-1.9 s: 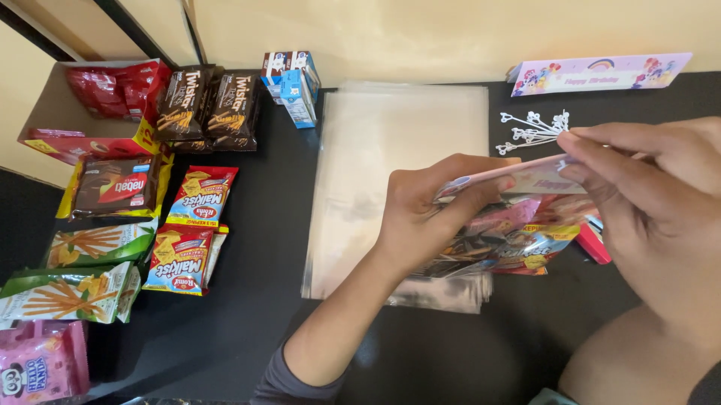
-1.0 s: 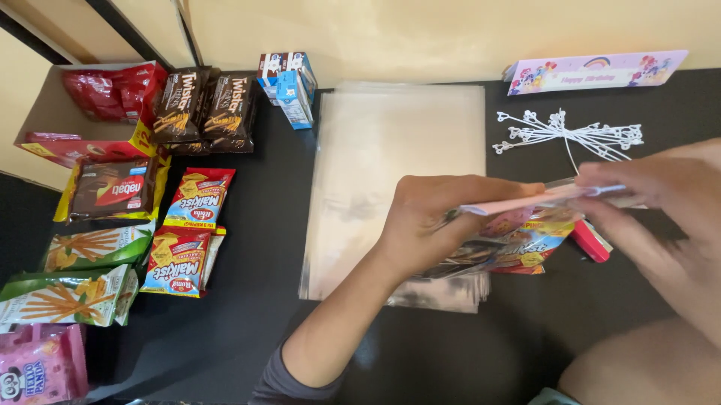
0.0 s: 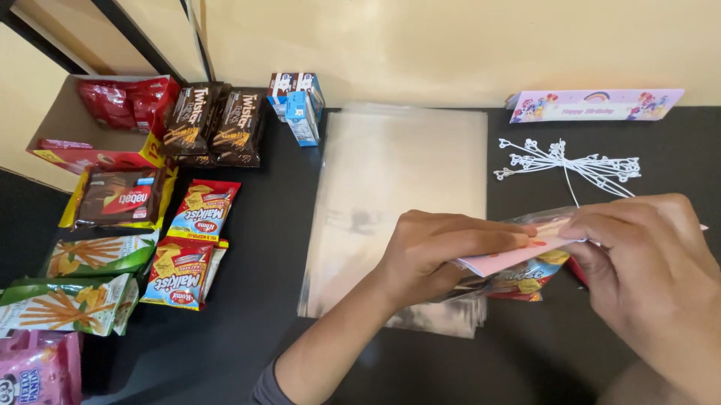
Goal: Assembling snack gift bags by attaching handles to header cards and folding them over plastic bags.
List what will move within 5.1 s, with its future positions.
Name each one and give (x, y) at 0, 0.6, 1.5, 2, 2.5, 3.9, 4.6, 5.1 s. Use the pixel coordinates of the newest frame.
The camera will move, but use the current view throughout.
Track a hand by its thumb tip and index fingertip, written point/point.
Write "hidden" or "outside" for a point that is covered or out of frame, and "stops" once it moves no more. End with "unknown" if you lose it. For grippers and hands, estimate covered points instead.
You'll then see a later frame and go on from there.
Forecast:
pink Happy Birthday header card: (560, 236) (562, 241) (553, 203) (551, 194) (547, 189) (545, 197) (548, 210) (546, 213)
clear bag filled with snacks: (513, 280) (512, 285) (485, 259) (491, 258) (492, 255) (496, 258) (498, 263) (498, 266)
white plastic handle: hidden hidden hidden (610, 108) (595, 83) (583, 96) (606, 128) (618, 138)
left hand: (480, 236)/(520, 244) (488, 242)/(526, 246) (476, 199)/(473, 187) (459, 190)/(450, 188) (458, 189)/(451, 187) (470, 200)/(468, 190) (475, 213)/(479, 200) (473, 215)/(480, 201)
right hand: (575, 237)/(571, 223) (601, 242)/(577, 227) unknown

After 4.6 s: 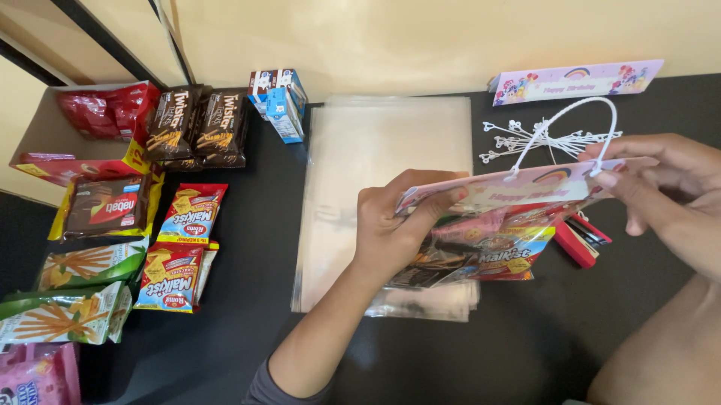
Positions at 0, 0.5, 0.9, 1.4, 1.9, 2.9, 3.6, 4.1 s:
pink Happy Birthday header card: (527, 187) (526, 190) (522, 185) (521, 186) (518, 184) (541, 214) (523, 189) (518, 183)
clear bag filled with snacks: (482, 244) (482, 246) (480, 244) (482, 245) (482, 242) (495, 268) (486, 246) (483, 244)
white plastic handle: (580, 101) (592, 110) (586, 97) (591, 104) (589, 101) (625, 164) (595, 110) (582, 100)
left hand: (454, 194)/(458, 182) (452, 197)/(458, 183) (453, 190)/(453, 176) (455, 196)/(458, 180) (454, 195)/(455, 180) (484, 250)/(498, 231) (460, 207)/(472, 194) (457, 200)/(461, 183)
right hand: (600, 167)/(593, 152) (596, 181)/(588, 158) (598, 181)/(587, 153) (598, 174)/(594, 157) (604, 163)/(596, 150) (625, 166)/(598, 167) (609, 149)/(598, 152) (604, 153)/(592, 150)

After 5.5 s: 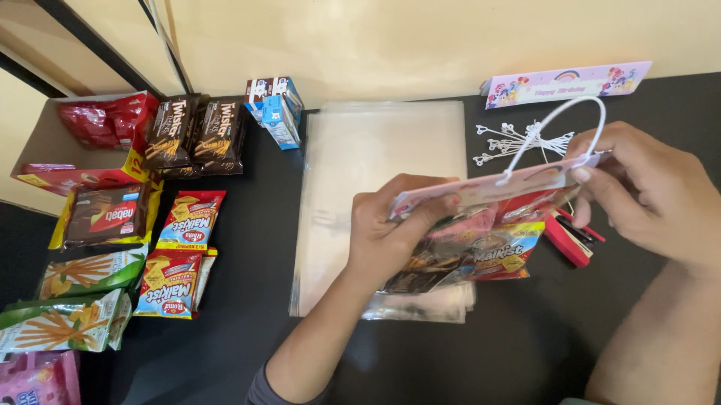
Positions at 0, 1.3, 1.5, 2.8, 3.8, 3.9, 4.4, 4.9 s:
pink Happy Birthday header card: (505, 185) (495, 220) (498, 232) (495, 237) (500, 213) (499, 215) (496, 211) (500, 206)
clear bag filled with snacks: (473, 245) (394, 255) (370, 263) (373, 267) (378, 240) (375, 243) (375, 244) (380, 241)
white plastic handle: (569, 102) (481, 197) (455, 263) (457, 277) (467, 173) (467, 170) (465, 172) (478, 181)
left hand: (451, 201)/(451, 187) (541, 271)/(537, 256) (493, 255)/(492, 243) (503, 264)/(499, 252) (508, 207)/(507, 214) (509, 206)/(496, 232) (504, 199)/(492, 237) (523, 199)/(496, 250)
right hand: (583, 168)/(572, 166) (556, 213)/(559, 203) (535, 245)/(527, 234) (537, 282)/(528, 228) (554, 210)/(544, 207) (563, 208)/(540, 197) (547, 207)/(545, 193) (570, 228)/(540, 195)

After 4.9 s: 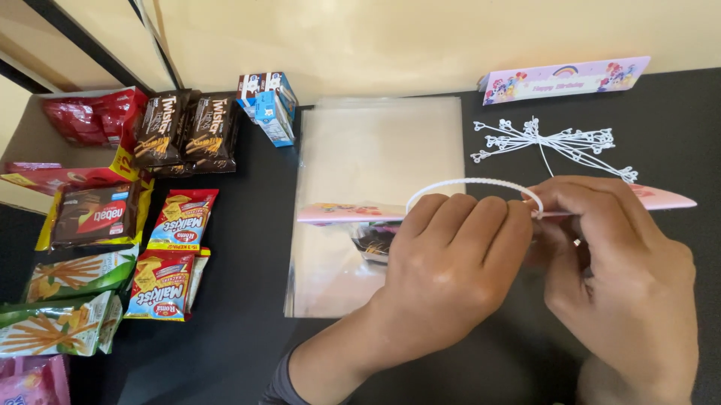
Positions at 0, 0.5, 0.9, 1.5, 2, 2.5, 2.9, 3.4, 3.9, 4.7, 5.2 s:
pink Happy Birthday header card: (498, 206) (496, 203) (496, 207) (501, 208) (503, 206) (498, 208) (497, 209) (496, 208) (494, 207) (490, 206) (489, 194)
clear bag filled with snacks: (375, 242) (375, 243) (372, 241) (374, 243) (373, 243) (375, 243) (376, 245) (375, 243) (376, 240) (375, 241) (471, 230)
white plastic handle: (475, 180) (479, 157) (470, 170) (471, 163) (469, 166) (475, 179) (483, 170) (477, 173) (475, 182) (473, 170) (492, 138)
left hand: (523, 200)/(494, 253) (521, 197)/(496, 246) (525, 201)/(506, 213) (511, 196)/(510, 209) (522, 200)/(517, 194) (526, 208)/(514, 208) (535, 198)/(520, 209) (524, 197)/(516, 214) (513, 200)/(512, 219) (517, 198)/(506, 227) (435, 205)/(431, 183)
right hand: (569, 228)/(539, 195) (570, 224)/(546, 195) (569, 210)/(547, 179) (551, 223)/(558, 186) (556, 209)/(563, 186) (565, 198)/(550, 189) (562, 202)/(554, 198) (560, 211)/(551, 200) (552, 217)/(546, 200) (561, 206)/(545, 194) (566, 192)/(542, 181)

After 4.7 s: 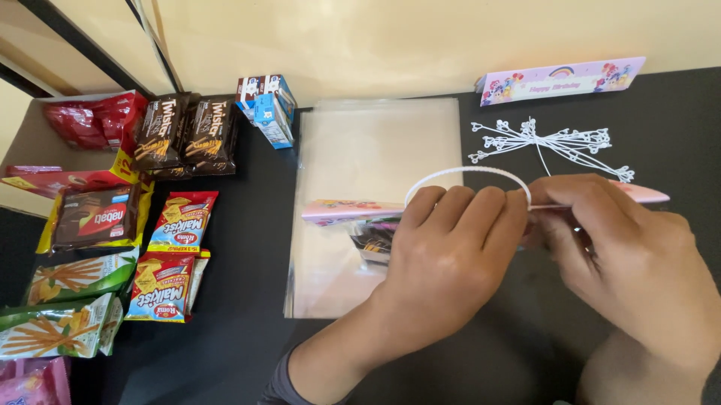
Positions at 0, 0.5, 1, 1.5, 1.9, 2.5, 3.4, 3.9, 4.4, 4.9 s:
pink Happy Birthday header card: (487, 204) (486, 192) (481, 191) (477, 171) (461, 162) (468, 156) (471, 151) (468, 156) (476, 159) (476, 165)
clear bag filled with snacks: (374, 240) (469, 228) (446, 230) (457, 228) (455, 227) (456, 223) (458, 222) (457, 224) stops
white plastic handle: (470, 169) (488, 137) (484, 142) (472, 88) (450, 73) (452, 57) (460, 50) (456, 59) (463, 61) (464, 72)
left hand: (513, 196)/(502, 224) (432, 202)/(428, 181) (363, 222)/(382, 195) (362, 202)/(378, 190) (343, 183)/(361, 184) (343, 174)/(364, 175) (314, 150)/(327, 103) (320, 173)/(326, 131) (325, 158)/(334, 145) (321, 161)/(332, 154)
right hand: (557, 203)/(542, 192) (563, 189)/(538, 179) (551, 184)/(534, 186) (615, 173)/(641, 115) (611, 163)/(613, 119) (620, 159)/(648, 126) (625, 126)/(632, 102) (618, 127)/(619, 120) (630, 130)/(629, 130) (642, 151)/(619, 143)

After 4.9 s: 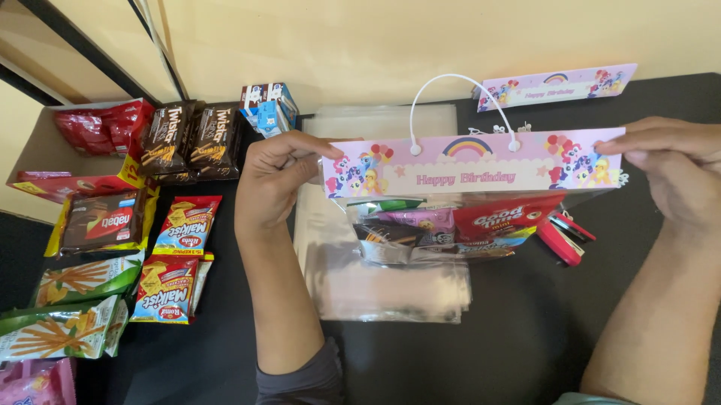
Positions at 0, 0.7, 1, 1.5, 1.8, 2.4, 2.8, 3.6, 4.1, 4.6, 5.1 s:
pink Happy Birthday header card: (471, 164) (470, 151) (472, 155) (473, 159) (474, 160) (469, 154) (469, 137) (472, 131) (470, 128) (473, 131) (480, 138)
clear bag filled with snacks: (454, 226) (454, 220) (453, 222) (454, 224) (454, 226) (454, 222) (452, 214) (449, 206) (450, 205) (450, 206) (452, 211)
white plastic handle: (457, 75) (454, 61) (456, 67) (458, 67) (460, 69) (453, 73) (458, 49) (464, 36) (465, 35) (466, 37) (474, 42)
left hand: (321, 161)/(332, 154) (317, 155)/(329, 156) (319, 155)/(331, 155) (318, 157)/(335, 152) (320, 157)/(338, 157) (318, 156)/(341, 156) (358, 159)/(344, 140) (387, 149)/(382, 148) (386, 147)/(384, 146) (386, 150)/(382, 148) (391, 153)/(385, 154)
right hand: (631, 150)/(609, 143) (616, 144)/(615, 105) (623, 158)/(616, 108) (615, 146)/(614, 149) (616, 146)/(609, 160) (579, 167)/(595, 149) (571, 155)/(586, 138) (559, 147)/(635, 49) (557, 140)/(586, 81) (567, 146)/(590, 130) (562, 151)/(600, 122)

